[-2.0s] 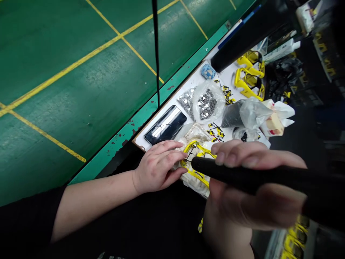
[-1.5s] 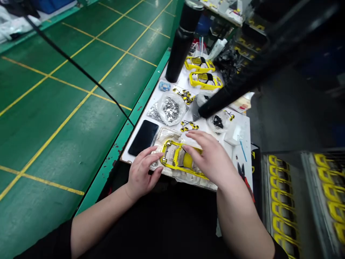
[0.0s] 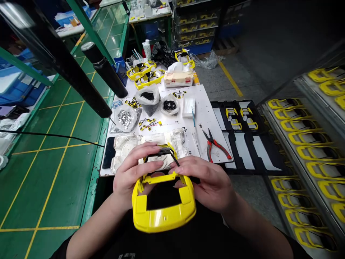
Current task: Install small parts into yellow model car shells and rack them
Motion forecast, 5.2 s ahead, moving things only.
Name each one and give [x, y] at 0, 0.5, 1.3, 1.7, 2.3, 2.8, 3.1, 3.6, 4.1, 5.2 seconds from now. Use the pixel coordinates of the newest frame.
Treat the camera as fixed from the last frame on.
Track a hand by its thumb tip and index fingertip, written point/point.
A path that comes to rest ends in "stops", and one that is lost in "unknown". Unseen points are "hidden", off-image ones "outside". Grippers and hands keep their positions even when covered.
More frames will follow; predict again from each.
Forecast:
yellow model car shell: [162, 191] [173, 196] [171, 201] [175, 200] [177, 198] [175, 196] [178, 196] [176, 195] [162, 201] [156, 183]
red-handled pliers: [214, 145] [212, 142] [210, 170] [192, 171] [186, 169] [187, 167] [184, 165] [185, 165] [189, 188] [174, 205]
left hand: [160, 174]/[163, 165] [158, 161]/[176, 161] [158, 173]/[173, 156] [169, 190]/[169, 153] [179, 193]/[176, 160] [182, 186]/[171, 156] [187, 177]/[177, 157] [184, 175]/[173, 154] [143, 189]/[156, 159] [161, 224]/[142, 161]
right hand: [179, 185]/[175, 173] [206, 148]/[212, 138] [214, 177]/[210, 169] [198, 181]/[194, 170] [188, 178]/[185, 166] [189, 175]/[186, 169] [190, 175]/[188, 170] [193, 174]/[187, 167] [183, 197]/[183, 184] [174, 207]/[164, 187]

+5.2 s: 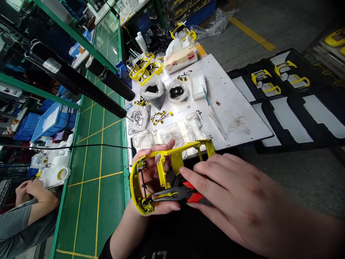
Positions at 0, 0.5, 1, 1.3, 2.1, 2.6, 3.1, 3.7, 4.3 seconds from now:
yellow model car shell: [170, 173] [169, 172] [171, 172] [172, 172] [142, 146] [150, 157] [158, 155] [158, 150] [155, 146]
red-handled pliers: [186, 194] [189, 194] [189, 194] [189, 190] [234, 119] [204, 111] stops
left hand: [182, 213]/[151, 153] [192, 211]/[152, 155] [193, 213]/[153, 157] [191, 211]/[157, 157] [156, 156]/[142, 120] [153, 151]/[159, 142] [156, 176]/[150, 142] [152, 170]/[151, 140] [152, 151]/[146, 132]
right hand: [195, 195]/[180, 176] [197, 195]/[183, 174] [208, 191]/[189, 179] [203, 186]/[190, 180] [234, 134]/[238, 115] [208, 143]/[201, 123] [170, 146]/[162, 134] [170, 142]/[162, 132] [169, 140]/[161, 130]

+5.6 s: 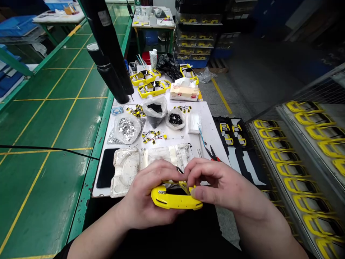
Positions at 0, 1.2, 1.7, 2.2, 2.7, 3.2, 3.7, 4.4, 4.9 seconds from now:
yellow model car shell: [176, 194] [180, 191] [185, 197] [193, 202] [189, 201] [170, 189] [169, 186] [169, 188] [179, 201]
left hand: [191, 216]/[187, 180] [194, 224]/[186, 179] [208, 247]/[194, 189] [226, 245]/[207, 201] [208, 242]/[197, 196] [183, 228]/[174, 181] [182, 212]/[174, 171] [180, 224]/[173, 175] [174, 199]/[176, 176]
right hand: [190, 193]/[189, 191] [202, 171]/[191, 181] [179, 196]/[173, 166] [185, 197]/[178, 172] [204, 199]/[185, 170] [196, 208]/[179, 176] [193, 200]/[178, 173] [194, 202]/[179, 174] [220, 246]/[197, 198]

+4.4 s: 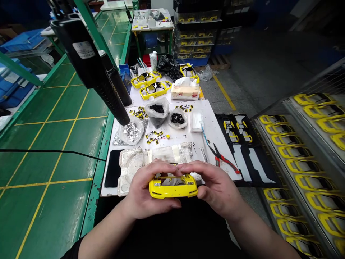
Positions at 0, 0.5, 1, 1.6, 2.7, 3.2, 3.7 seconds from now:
yellow model car shell: [172, 184] [183, 197] [229, 242] outside outside outside outside
left hand: [184, 218]/[176, 172] [178, 196]/[179, 174] unknown
right hand: [197, 198]/[182, 171] [224, 239]/[201, 194] outside/[223, 222] outside/[230, 249] outside outside [308, 258]/outside

